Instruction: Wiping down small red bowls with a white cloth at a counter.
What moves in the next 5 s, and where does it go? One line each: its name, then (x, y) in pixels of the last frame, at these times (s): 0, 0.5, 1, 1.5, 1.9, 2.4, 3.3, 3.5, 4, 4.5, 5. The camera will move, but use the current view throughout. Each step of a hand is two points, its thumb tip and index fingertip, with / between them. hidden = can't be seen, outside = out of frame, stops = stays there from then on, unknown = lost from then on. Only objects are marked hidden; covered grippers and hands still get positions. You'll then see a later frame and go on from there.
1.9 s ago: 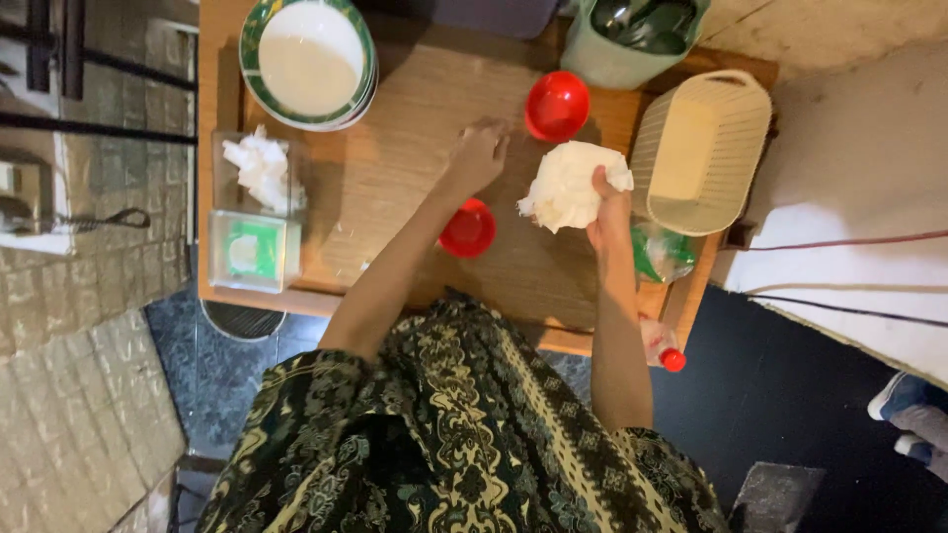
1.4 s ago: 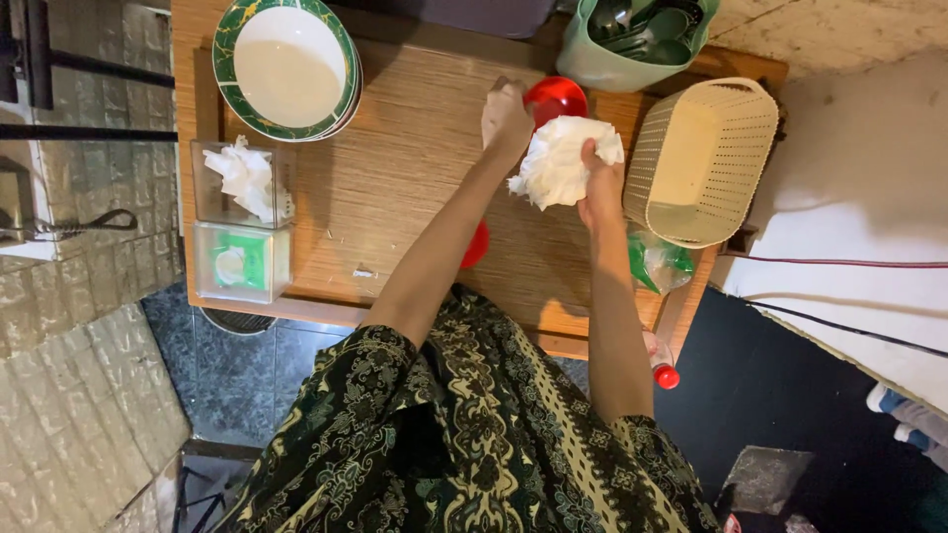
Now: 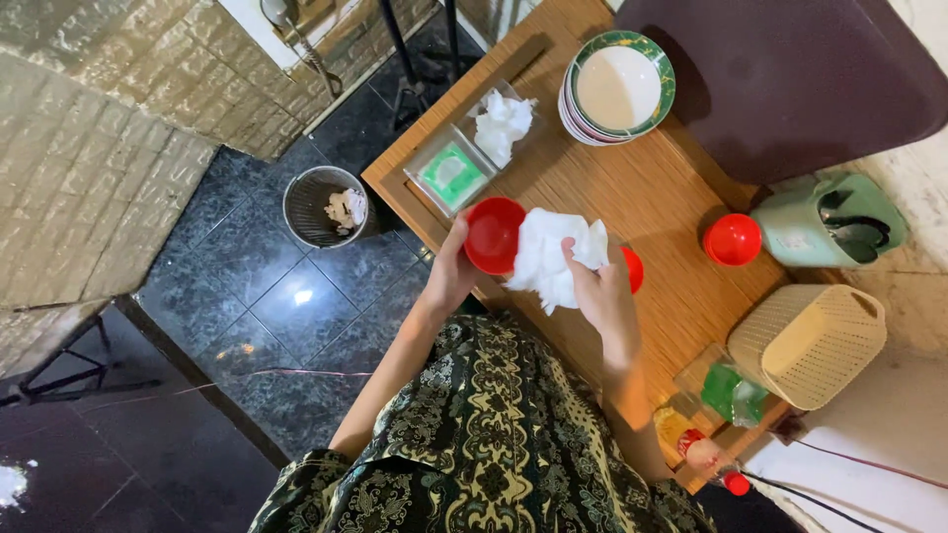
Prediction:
white cloth: (555, 256) (517, 268) (535, 283) (533, 276) (547, 264) (525, 275) (598, 246) (588, 254) (537, 279) (550, 263) (534, 268)
small red bowl: (495, 235) (505, 230) (520, 250) (516, 247) (514, 252) (507, 233) (503, 222) (511, 234) (530, 226) (516, 230) (515, 252)
left hand: (461, 216)/(489, 201) (509, 243)/(521, 196) (513, 264)/(538, 210) (497, 250)/(523, 206) (510, 228)/(547, 217) (497, 262)/(517, 194) (469, 223)/(505, 170) (506, 253)/(535, 187) (501, 220)/(539, 185) (491, 251)/(517, 188) (502, 218)/(541, 210)
right hand: (566, 242)/(578, 234) (506, 277)/(507, 236) (510, 280)/(522, 250) (511, 269)/(510, 246) (508, 287)/(499, 272) (497, 264)/(501, 232) (581, 252)/(615, 213) (570, 269)/(591, 231) (500, 269)/(502, 238) (543, 272)/(548, 248) (521, 267)/(515, 244)

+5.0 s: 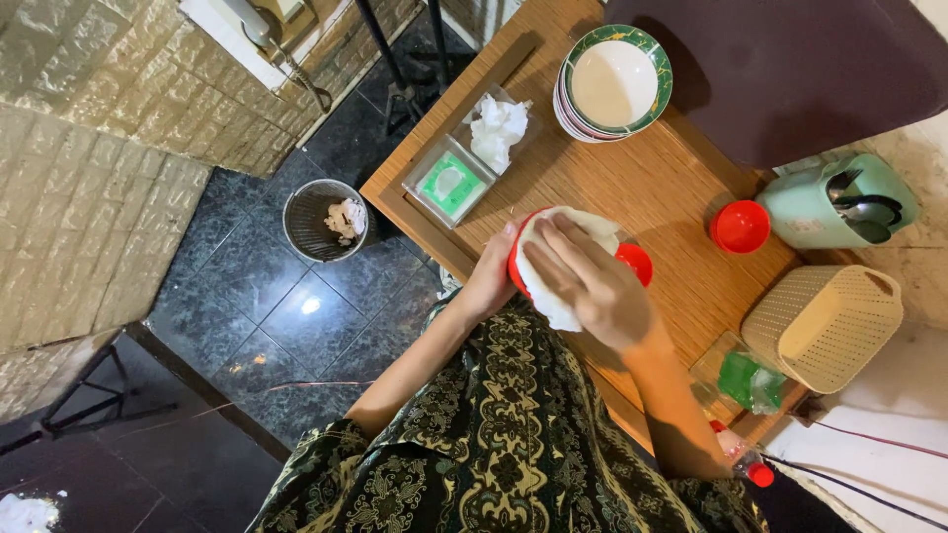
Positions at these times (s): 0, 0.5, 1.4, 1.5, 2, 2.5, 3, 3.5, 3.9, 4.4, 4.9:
white cloth: (554, 272) (546, 286) (528, 302) (526, 306) (543, 284) (604, 252) (584, 260) (552, 284) (620, 262) (580, 280) (544, 300)
small red bowl: (530, 255) (539, 253) (526, 265) (525, 266) (536, 260) (512, 240) (525, 252) (538, 255) (525, 240) (549, 243) (547, 232)
left hand: (514, 221)/(552, 209) (515, 243)/(546, 208) (494, 239)/(539, 226) (500, 224)/(546, 232) (498, 226)/(544, 213) (453, 206)/(527, 201) (499, 249)/(550, 204) (529, 254)/(555, 210) (497, 239)/(541, 194) (555, 285)/(564, 206) (547, 244)/(561, 204)
right hand: (540, 273)/(533, 249) (544, 287)/(519, 267) (514, 294)/(500, 292) (519, 304)/(503, 301) (554, 303)/(539, 284) (605, 262)/(618, 238) (587, 279)/(601, 240) (551, 284)/(537, 256) (595, 275)/(632, 260) (532, 272)/(550, 251) (528, 285)/(527, 270)

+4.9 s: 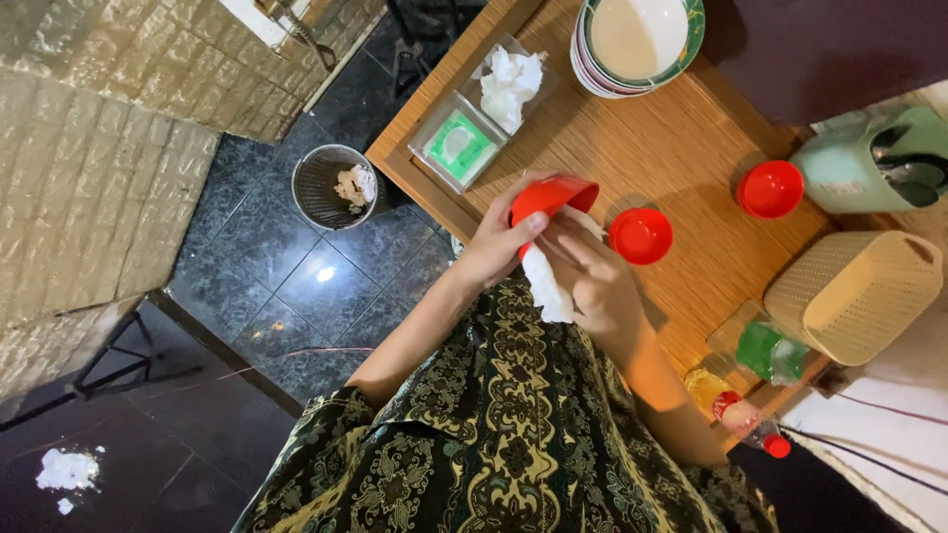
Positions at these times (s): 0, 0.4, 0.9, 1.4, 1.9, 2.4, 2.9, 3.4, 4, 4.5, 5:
white cloth: (547, 278) (588, 243) (544, 275) (634, 229) (649, 231) (594, 242) (584, 241) (591, 231) (593, 227) (573, 223) (608, 219)
small red bowl: (550, 206) (538, 215) (538, 207) (476, 206) (508, 199) (547, 212) (550, 212) (549, 232) (535, 216) (520, 186) (536, 181)
left hand: (550, 218)/(565, 174) (527, 271)/(560, 172) (534, 237)/(560, 167) (412, 168)/(506, 143) (450, 197)/(472, 189) (532, 242)/(542, 234) (542, 247)/(556, 237) (529, 237)/(542, 237) (506, 208)/(523, 212) (472, 192)/(477, 209) (506, 195)/(513, 157)
right hand: (529, 262)/(528, 247) (536, 257)/(551, 245) (538, 255)/(519, 240) (631, 241)/(636, 220) (623, 236)/(663, 188) (567, 242)/(582, 182) (569, 248)/(565, 190) (562, 226)/(571, 186) (561, 201)/(558, 163) (558, 213)/(556, 167) (580, 213)/(605, 191)

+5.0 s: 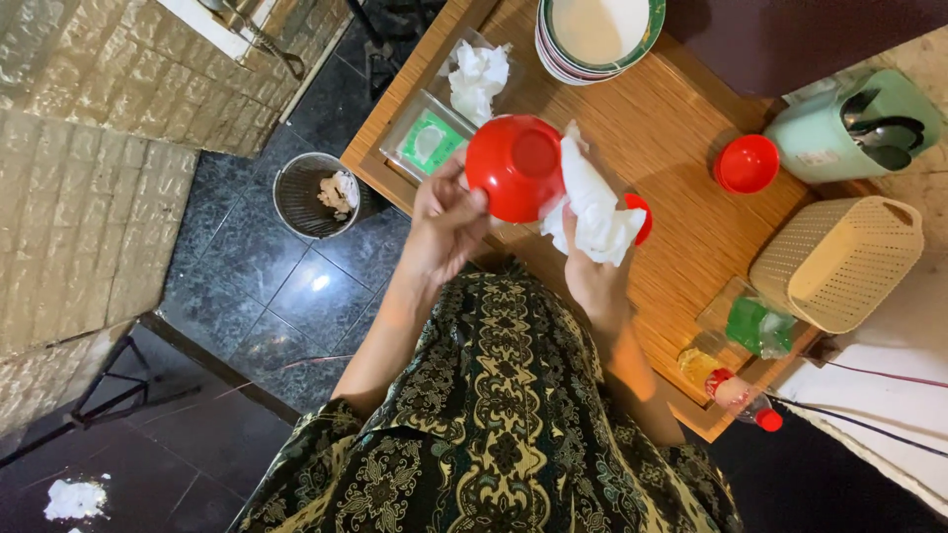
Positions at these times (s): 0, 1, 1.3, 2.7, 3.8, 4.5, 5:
white cloth: (592, 204) (562, 218) (554, 227) (573, 218) (575, 197) (579, 225) (583, 215)
small red bowl: (515, 169) (519, 176) (523, 175) (506, 160) (504, 155) (510, 215) (521, 211)
left hand: (486, 185)/(491, 146) (498, 210)/(516, 171) (491, 208)/(514, 184) (483, 194)/(488, 172) (458, 181)/(477, 169) (472, 204)/(490, 197) (476, 209)/(496, 203)
right hand: (564, 199)/(588, 176) (548, 208)/(557, 161) (540, 246)/(546, 186) (574, 222)/(552, 159) (562, 181)/(560, 137) (558, 231)/(536, 194) (561, 229)/(536, 182)

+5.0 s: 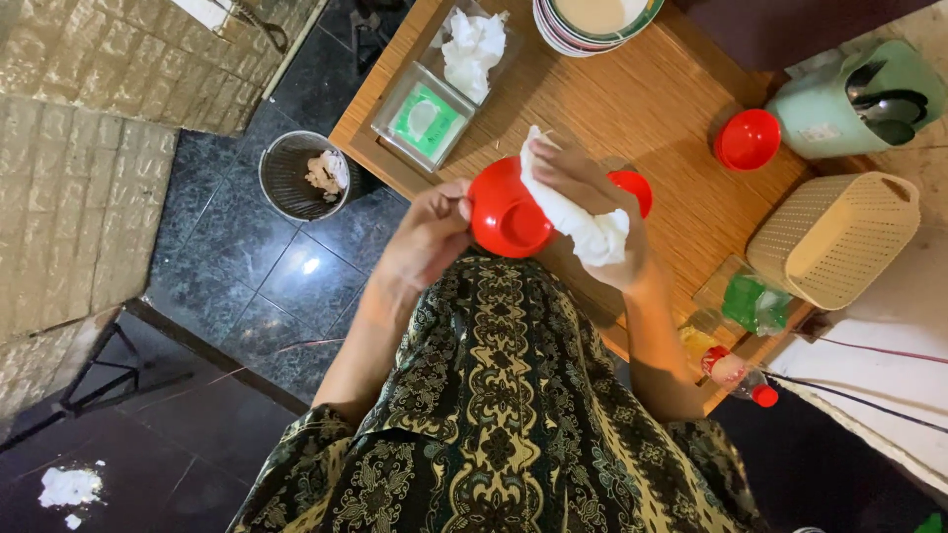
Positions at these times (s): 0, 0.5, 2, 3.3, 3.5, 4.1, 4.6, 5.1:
white cloth: (575, 212) (564, 240) (536, 222) (650, 294) (654, 293) (642, 271) (656, 273) (705, 225)
small red bowl: (511, 206) (515, 159) (510, 175) (619, 204) (600, 199) (613, 209) stops
small red bowl: (748, 139) (748, 139) (748, 139) (748, 139) (748, 139) (748, 139) (748, 139) (730, 161)
left hand: (464, 204)/(485, 198) (477, 201)/(494, 178) (489, 212)/(496, 200) (599, 231)/(600, 227) (566, 241)/(577, 231) (597, 235)/(597, 216) (652, 184)/(642, 187) (696, 146)/(699, 134)
right hand: (553, 226)/(525, 178) (566, 236)/(563, 185) (528, 222)/(531, 187) (683, 294)/(670, 281) (686, 292)/(672, 279) (669, 261)/(655, 251) (680, 267)/(666, 258) (723, 219)/(723, 213)

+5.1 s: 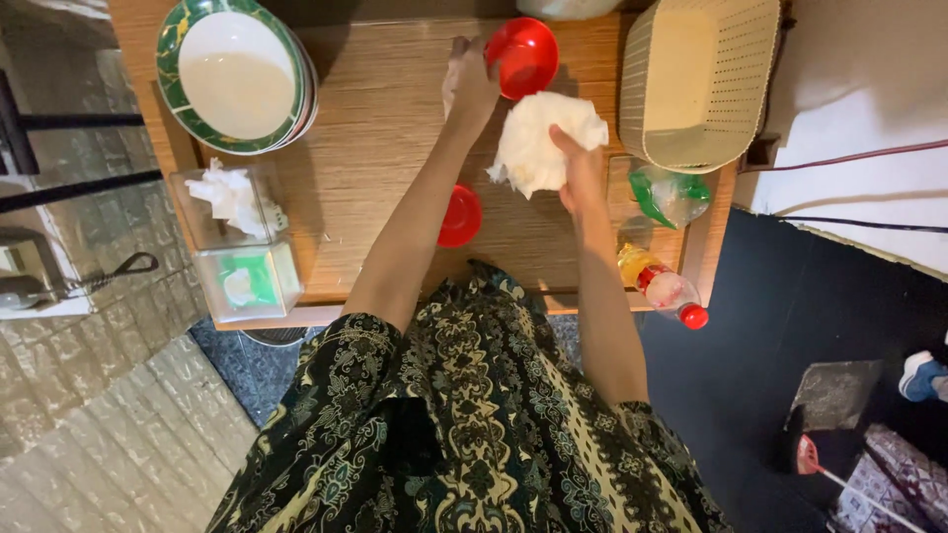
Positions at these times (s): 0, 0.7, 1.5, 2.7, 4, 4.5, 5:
white cloth: (545, 142) (547, 121) (430, 257) (343, 370) (327, 372) (333, 360) (357, 349)
small red bowl: (521, 58) (522, 50) (371, 281) (264, 408) (276, 358) (269, 379) (287, 374)
left hand: (494, 61)/(488, 45) (484, 56)/(486, 56) (366, 287)/(360, 229) (316, 401)/(287, 319) (294, 361)/(304, 304) (283, 363)/(287, 309) (296, 344)/(317, 312)
right hand: (549, 128)/(558, 111) (560, 111)/(559, 95) (417, 255)/(432, 214) (349, 373)/(312, 371) (330, 381)/(316, 380) (331, 373)/(317, 360) (345, 356)/(319, 340)

